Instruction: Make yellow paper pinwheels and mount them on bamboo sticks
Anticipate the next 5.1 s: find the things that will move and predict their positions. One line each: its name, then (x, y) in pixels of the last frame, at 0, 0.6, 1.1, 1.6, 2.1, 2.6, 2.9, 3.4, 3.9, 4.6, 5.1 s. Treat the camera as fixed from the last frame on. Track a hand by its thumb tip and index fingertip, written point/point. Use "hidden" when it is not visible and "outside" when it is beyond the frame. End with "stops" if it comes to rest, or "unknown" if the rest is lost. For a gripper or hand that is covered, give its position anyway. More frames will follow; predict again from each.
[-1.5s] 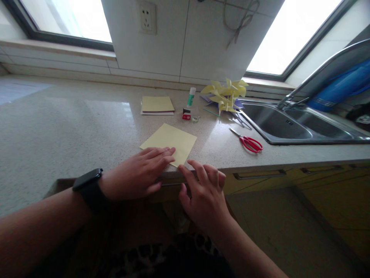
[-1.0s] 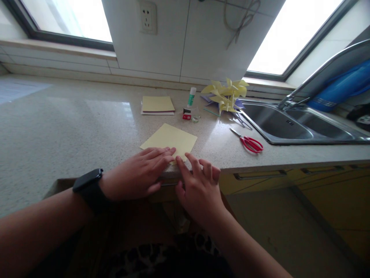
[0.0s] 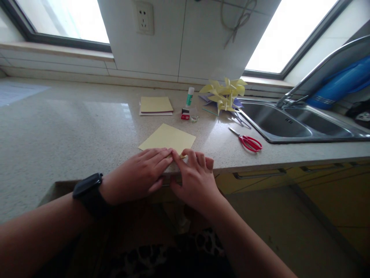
yellow paper sheet: (168, 140) (169, 140) (167, 139) (167, 139) (167, 139) (167, 138) (170, 142) (170, 142) (171, 142) (174, 141) (182, 146)
left hand: (162, 177)/(174, 159) (163, 178)/(176, 158) (164, 177)/(176, 156) (164, 177)/(177, 156) (165, 177)/(178, 156) (164, 177)/(176, 157) (165, 177)/(177, 162) (166, 175)/(175, 163) (166, 175)/(176, 160) (172, 176)/(172, 160) (183, 190)/(188, 167)
right hand: (174, 179)/(173, 151) (175, 178)/(174, 157) (173, 180)/(173, 154) (173, 179)/(171, 156) (172, 178)/(171, 152) (171, 177)/(171, 153) (174, 182)/(172, 161) (176, 183)/(173, 159) (173, 180)/(171, 158) (176, 175)/(173, 157) (187, 175)/(181, 164)

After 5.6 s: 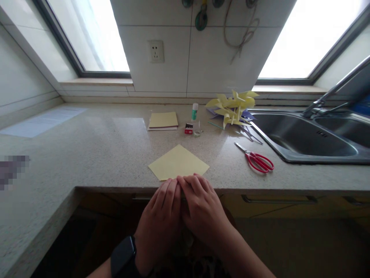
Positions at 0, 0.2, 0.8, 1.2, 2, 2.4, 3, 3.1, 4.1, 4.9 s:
left hand: (177, 205)/(182, 183) (180, 203)/(184, 181) (180, 195)/(183, 177) (182, 194)/(183, 175) (183, 190)/(184, 172) (182, 190)/(182, 173) (179, 192)/(181, 175) (178, 193)/(181, 176) (177, 192)/(181, 175) (179, 190)/(181, 170)
right hand: (182, 197)/(177, 179) (185, 195)/(177, 176) (194, 190)/(186, 172) (206, 183)/(199, 170) (186, 189)/(179, 172) (187, 189)/(179, 171) (186, 191)/(179, 175) (187, 193)/(179, 177) (184, 188)/(179, 175) (188, 190)/(180, 171)

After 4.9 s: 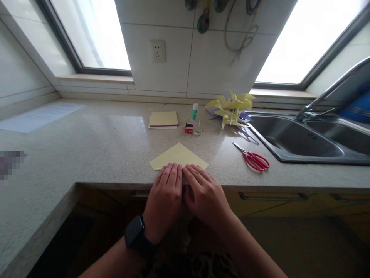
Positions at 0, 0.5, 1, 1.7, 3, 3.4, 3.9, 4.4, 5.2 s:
right hand: (189, 187)/(182, 169) (189, 188)/(182, 173) (188, 187)/(182, 173) (188, 186)/(183, 170) (188, 195)/(184, 172) (187, 194)/(184, 171) (186, 190)/(184, 168) stops

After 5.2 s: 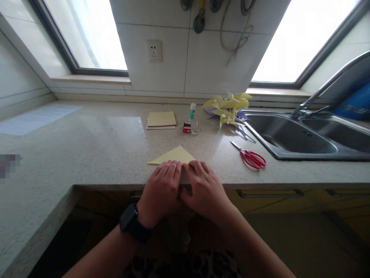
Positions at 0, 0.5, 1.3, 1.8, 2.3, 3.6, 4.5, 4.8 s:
yellow paper sheet: (178, 156) (179, 160) (180, 160) (180, 164) (181, 167) (188, 160) (184, 170) (184, 168)
left hand: (179, 185)/(182, 165) (181, 189)/(183, 169) (181, 187)/(184, 167) (180, 187)/(185, 172) (178, 186)/(185, 178) (185, 188)/(186, 163) (180, 197)/(182, 176) (181, 191)/(183, 173)
right hand: (186, 187)/(182, 167) (189, 187)/(184, 169) (190, 186)/(185, 170) (189, 186)/(185, 175) (191, 184)/(187, 179) (193, 187)/(188, 167) (196, 198)/(190, 176) (193, 195)/(189, 172)

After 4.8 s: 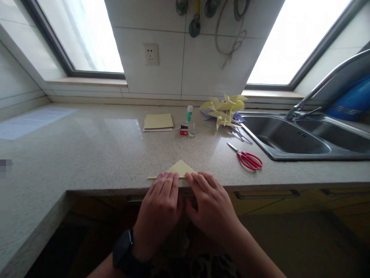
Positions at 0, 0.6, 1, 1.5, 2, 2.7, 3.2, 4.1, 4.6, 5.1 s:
yellow paper sheet: (181, 171) (181, 168) (181, 165) (181, 169) (181, 170) (181, 169) (182, 168) (182, 165) (183, 162) (182, 161)
left hand: (177, 195)/(179, 176) (178, 191)/(178, 167) (176, 190)/(178, 163) (176, 196)/(182, 173) (176, 193)/(182, 173) (177, 191)/(180, 173) (177, 188)/(179, 169) (178, 189)/(180, 161) (182, 188)/(181, 155) (191, 192)/(182, 154)
right hand: (190, 198)/(186, 175) (189, 194)/(186, 165) (188, 193)/(185, 161) (190, 199)/(186, 170) (192, 193)/(187, 172) (191, 188)/(186, 172) (188, 190)/(186, 169) (184, 190)/(186, 160) (183, 191)/(185, 155) (187, 169)/(183, 160)

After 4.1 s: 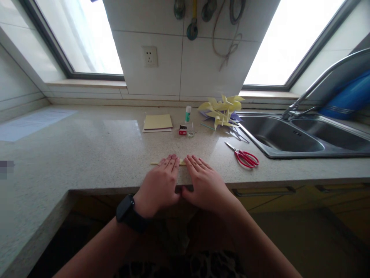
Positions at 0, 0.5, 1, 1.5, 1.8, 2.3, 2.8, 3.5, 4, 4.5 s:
yellow paper sheet: (182, 164) (182, 161) (181, 160) (181, 159) (180, 159) (184, 151) (186, 141) (180, 131) stops
left hand: (178, 187)/(179, 160) (182, 186)/(180, 154) (191, 189)/(182, 153) (192, 189)/(181, 150) (189, 179)/(182, 151) (186, 150)/(184, 157) (188, 141)/(186, 148) (181, 131)/(181, 135) stops
right hand: (184, 188)/(185, 159) (182, 188)/(184, 154) (186, 168)/(182, 159) (183, 159)/(183, 161) (184, 157)/(184, 160) (191, 145)/(191, 149) (190, 134)/(191, 140) (198, 133)/(194, 130) (194, 140)/(196, 138) (191, 134)/(192, 136)

